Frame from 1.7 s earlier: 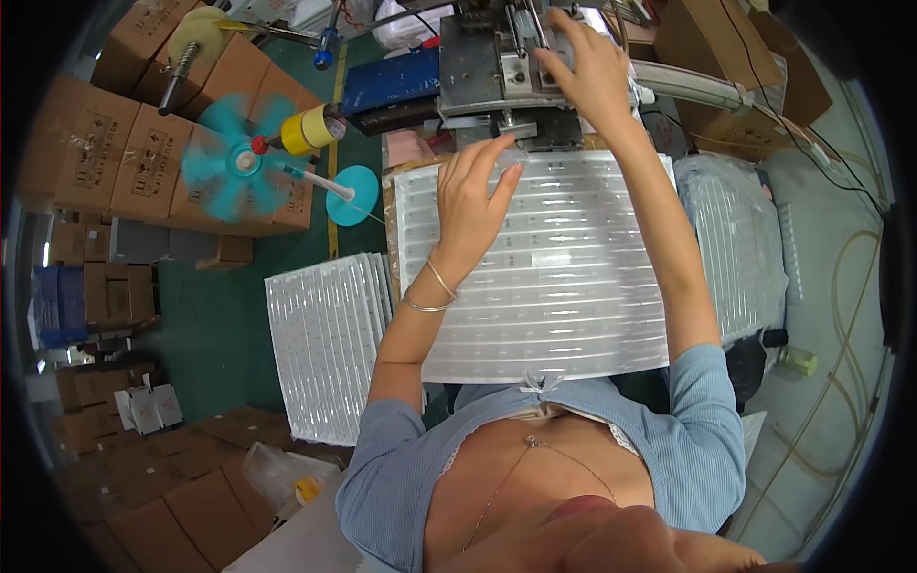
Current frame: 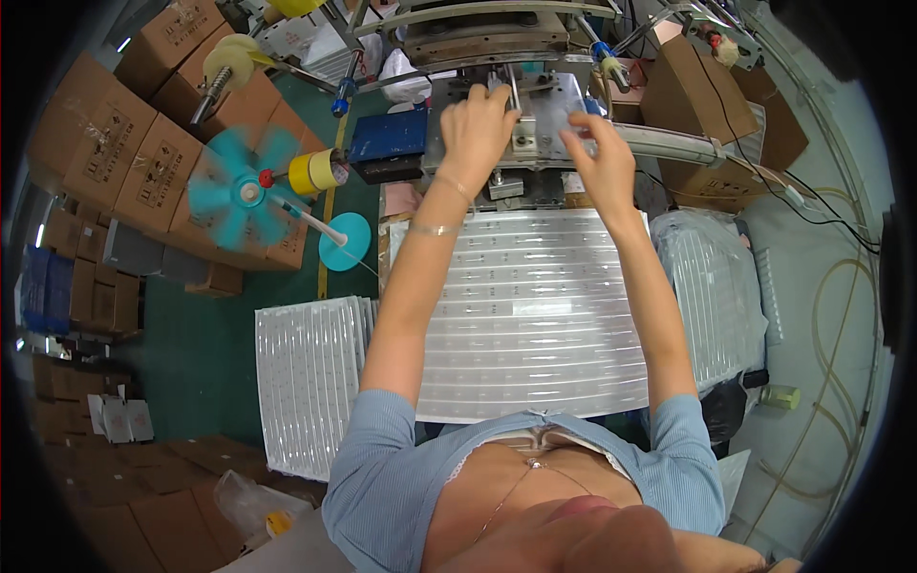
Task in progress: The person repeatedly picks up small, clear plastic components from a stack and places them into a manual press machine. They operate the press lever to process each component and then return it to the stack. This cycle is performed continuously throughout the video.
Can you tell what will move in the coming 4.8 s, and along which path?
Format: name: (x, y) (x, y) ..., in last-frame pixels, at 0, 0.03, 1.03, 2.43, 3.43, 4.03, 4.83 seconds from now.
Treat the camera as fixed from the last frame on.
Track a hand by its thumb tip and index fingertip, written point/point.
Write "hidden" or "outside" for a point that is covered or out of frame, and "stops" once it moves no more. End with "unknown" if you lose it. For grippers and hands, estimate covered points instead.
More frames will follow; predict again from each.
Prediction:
small clear plastic tube: (499, 89) (498, 89) (539, 292) hidden hidden hidden hidden
small clear plastic tube: (563, 123) (551, 114) hidden (495, 137) (485, 237) hidden hidden
small clear plastic tube: hidden hidden (586, 300) (521, 92) hidden hidden (479, 183)
small clear plastic tube: hidden hidden hidden hidden (609, 296) (603, 212) (524, 91)
left hand: (518, 116)/(506, 95) (515, 123)/(503, 101) (532, 310)/(546, 294) (505, 149)/(497, 128) (490, 239)/(496, 236) (482, 216)/(480, 198) (481, 185)/(470, 174)
right hand: (564, 136)/(573, 125) (554, 129)/(562, 118) (590, 306)/(592, 295) (524, 102)/(532, 94) (608, 301)/(614, 291) (610, 222)/(608, 208) (525, 95)/(536, 89)

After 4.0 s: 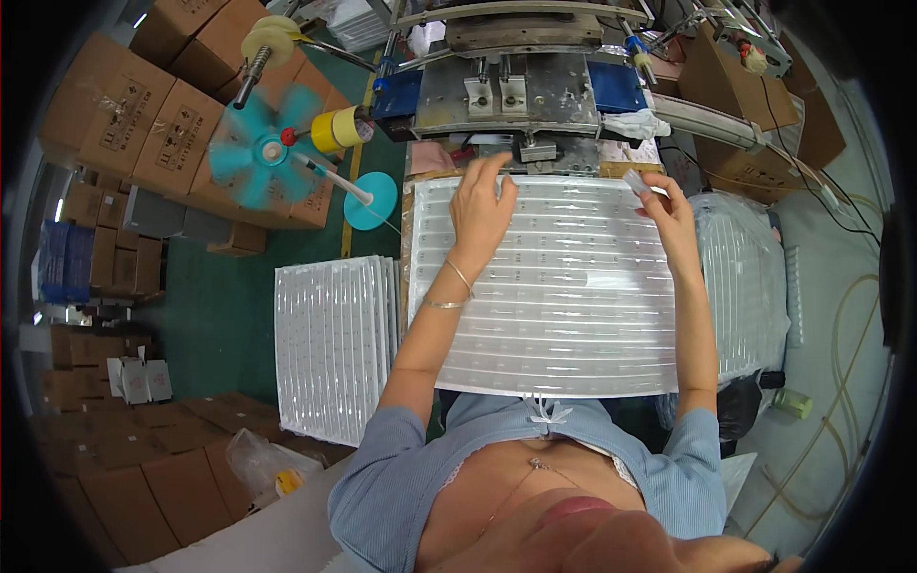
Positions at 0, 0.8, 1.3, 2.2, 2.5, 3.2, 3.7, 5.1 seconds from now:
small clear plastic tube: hidden (507, 144) (618, 281) (631, 278) hidden hidden hidden hidden
small clear plastic tube: (636, 183) (556, 52) hidden hidden hidden (510, 120) (497, 185) hidden
small clear plastic tube: hidden hidden hidden (689, 206) (667, 178) (553, 50) hidden (536, 54)
small clear plastic tube: hidden hidden hidden hidden hidden hidden (681, 224) (606, 107)
left hand: (509, 179)/(507, 160) (509, 146)/(497, 134) (602, 286)/(607, 284) (618, 279)/(628, 266) (554, 158)/(542, 133) (515, 135)/(508, 119) (477, 168)/(493, 156) (548, 74)/(533, 55)
right hand: (643, 195)/(642, 180) (557, 56)/(569, 50) (655, 190)/(663, 173) (697, 210)/(693, 199) (673, 185)/(673, 169) (553, 57)/(561, 49) (682, 231)/(680, 218) (602, 120)/(612, 104)

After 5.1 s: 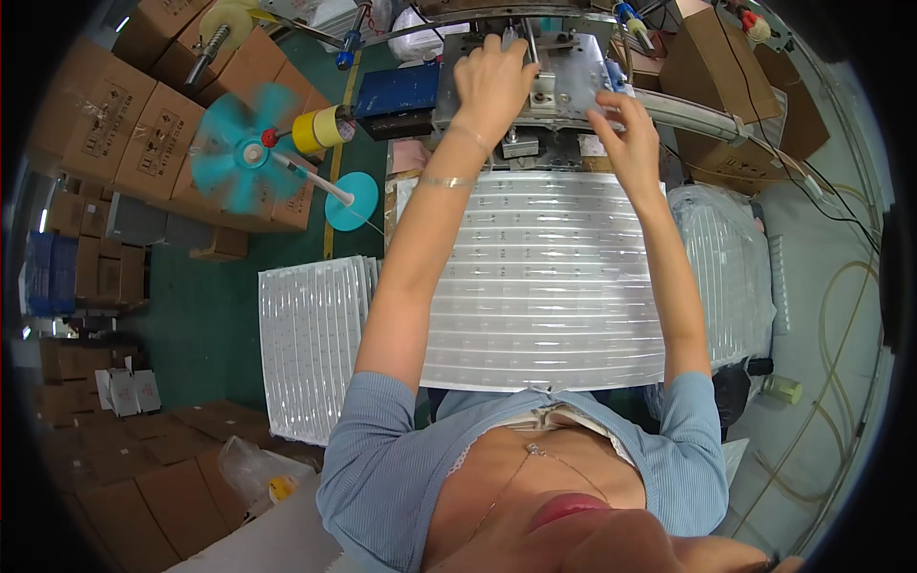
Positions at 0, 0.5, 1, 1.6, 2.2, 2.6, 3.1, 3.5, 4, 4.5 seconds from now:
small clear plastic tube: (521, 50) (543, 186) (664, 271) hidden hidden hidden hidden hidden hidden hidden
small clear plastic tube: (592, 103) hidden hidden hidden hidden hidden hidden (550, 73) (438, 137) (374, 220)
small clear plastic tube: hidden hidden hidden hidden hidden (431, 296) (431, 289) (614, 129) (538, 50) hidden
left hand: (534, 71)/(519, 51) (550, 199)/(549, 178) (648, 283)/(656, 276) (416, 269)/(415, 265) (423, 268)/(428, 250) (413, 276)/(415, 254) (395, 244)/(399, 229) (556, 102)/(540, 70) (451, 140)/(442, 127) (360, 217)/(373, 214)
right hand: (587, 115)/(597, 100) (559, 86)/(568, 54) (690, 208)/(697, 192) (637, 205)/(638, 191) (564, 242)/(563, 230) (439, 305)/(435, 297) (433, 294)/(432, 278) (616, 137)/(615, 121) (542, 56)/(549, 45) (488, 257)/(485, 241)

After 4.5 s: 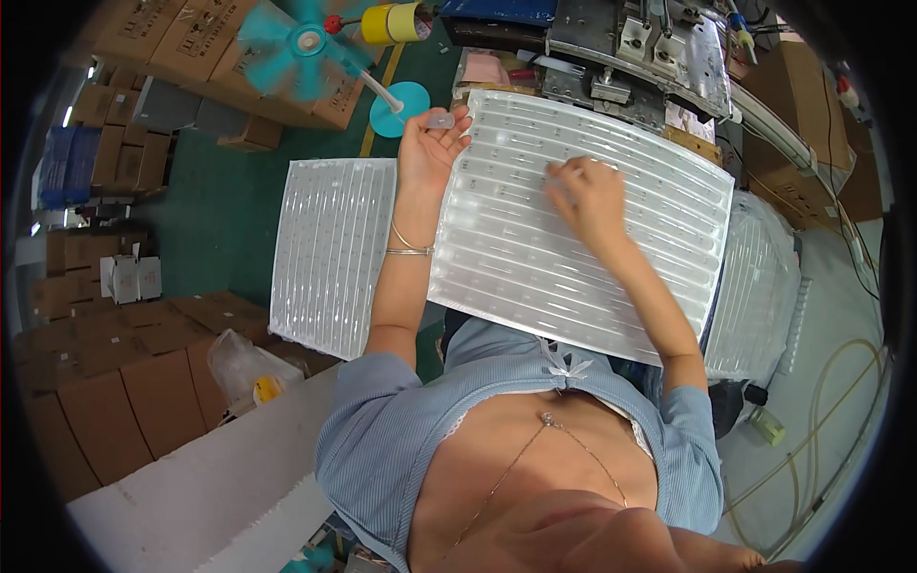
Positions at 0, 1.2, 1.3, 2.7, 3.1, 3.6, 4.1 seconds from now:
small clear plastic tube: hidden outside outside (515, 201) hidden hidden hidden
small clear plastic tube: hidden (690, 82) (686, 73) hidden hidden outside (583, 77)
small clear plastic tube: hidden hidden hidden (584, 186) (673, 164) (707, 99) (652, 9)
left hand: (425, 113)/(441, 113) (641, 27)/(626, 4) (646, 30)/(630, 7) (501, 210)/(514, 198) (490, 211)/(504, 195) (643, 24)/outside (590, 92)/(587, 67)
right hand: (552, 189)/(555, 171) (687, 90)/(694, 87) (686, 85)/(695, 83) (579, 198)/(590, 188) (671, 171)/(675, 163) (710, 112)/(715, 101) (650, 14)/(660, 5)

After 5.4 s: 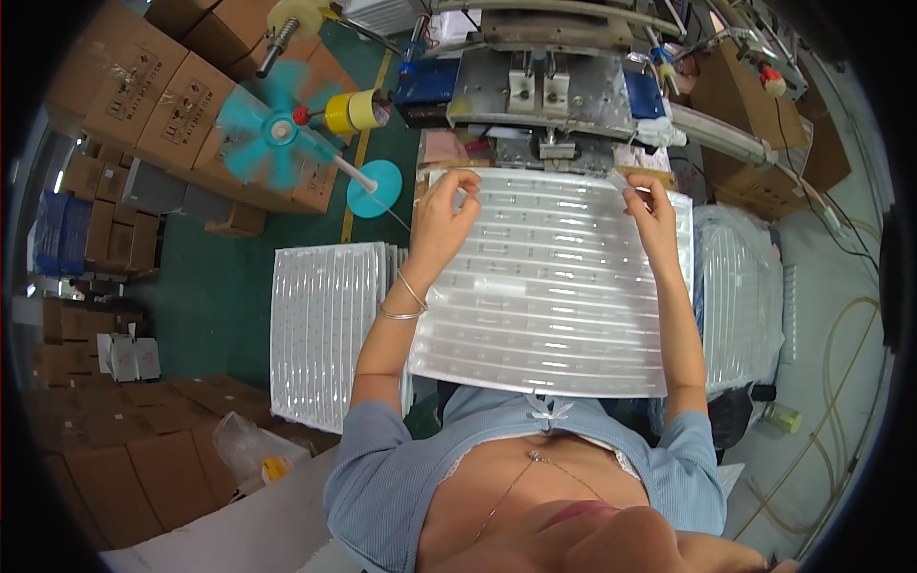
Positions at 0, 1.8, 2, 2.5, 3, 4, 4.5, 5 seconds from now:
small clear plastic tube: hidden (503, 275) (529, 281) hidden hidden hidden hidden hidden
small clear plastic tube: (619, 182) hidden hidden hidden (556, 87) (427, 267) hidden hidden
small clear plastic tube: hidden (579, 249) (623, 223) (652, 166) (585, 66) hidden hidden (548, 40)
small clear plastic tube: hidden hidden hidden hidden hidden (572, 287) (640, 197) (640, 124)
left hand: (467, 199)/(473, 183) (498, 283)/(503, 260) (515, 287)/(532, 275) (531, 173)/(526, 145) (561, 98)/(555, 78) (425, 278)/(434, 261) (480, 233)/(494, 215) (574, 77)/(557, 57)
right hand: (626, 193)/(626, 182) (578, 262)/(586, 245) (618, 233)/(629, 222) (655, 180)/(656, 163) (583, 68)/(588, 58) (576, 293)/(578, 280) (640, 205)/(643, 192) (638, 135)/(643, 121)

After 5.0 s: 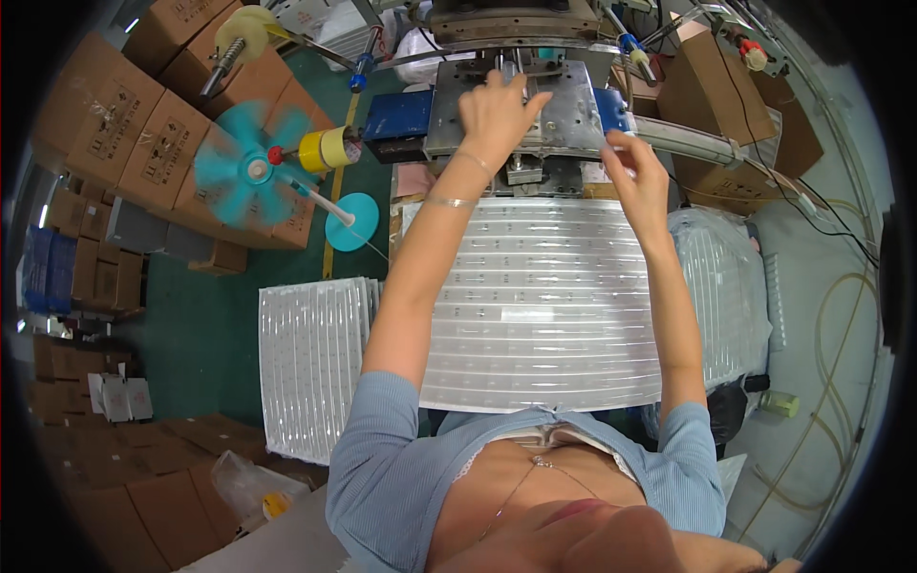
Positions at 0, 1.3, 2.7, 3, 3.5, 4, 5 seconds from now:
small clear plastic tube: (510, 67) (558, 302) hidden hidden hidden hidden hidden
small clear plastic tube: (605, 143) hidden (517, 155) (486, 208) (511, 243) hidden hidden
small clear plastic tube: hidden (608, 258) (549, 78) hidden hidden hidden (534, 213)
small clear plastic tube: hidden hidden hidden hidden (596, 310) (607, 208) (552, 80)
left hand: (537, 102)/(520, 84) (542, 316)/(559, 302) (524, 165)/(514, 145) (498, 213)/(500, 204) (515, 250)/(523, 242) (500, 210)/(505, 198) (539, 226)/(536, 199)
right hand: (603, 154)/(607, 140) (605, 268)/(615, 258) (547, 86)/(552, 71) (597, 190)/(603, 168) (598, 316)/(601, 306) (607, 215)/(611, 206) (556, 98)/(570, 76)

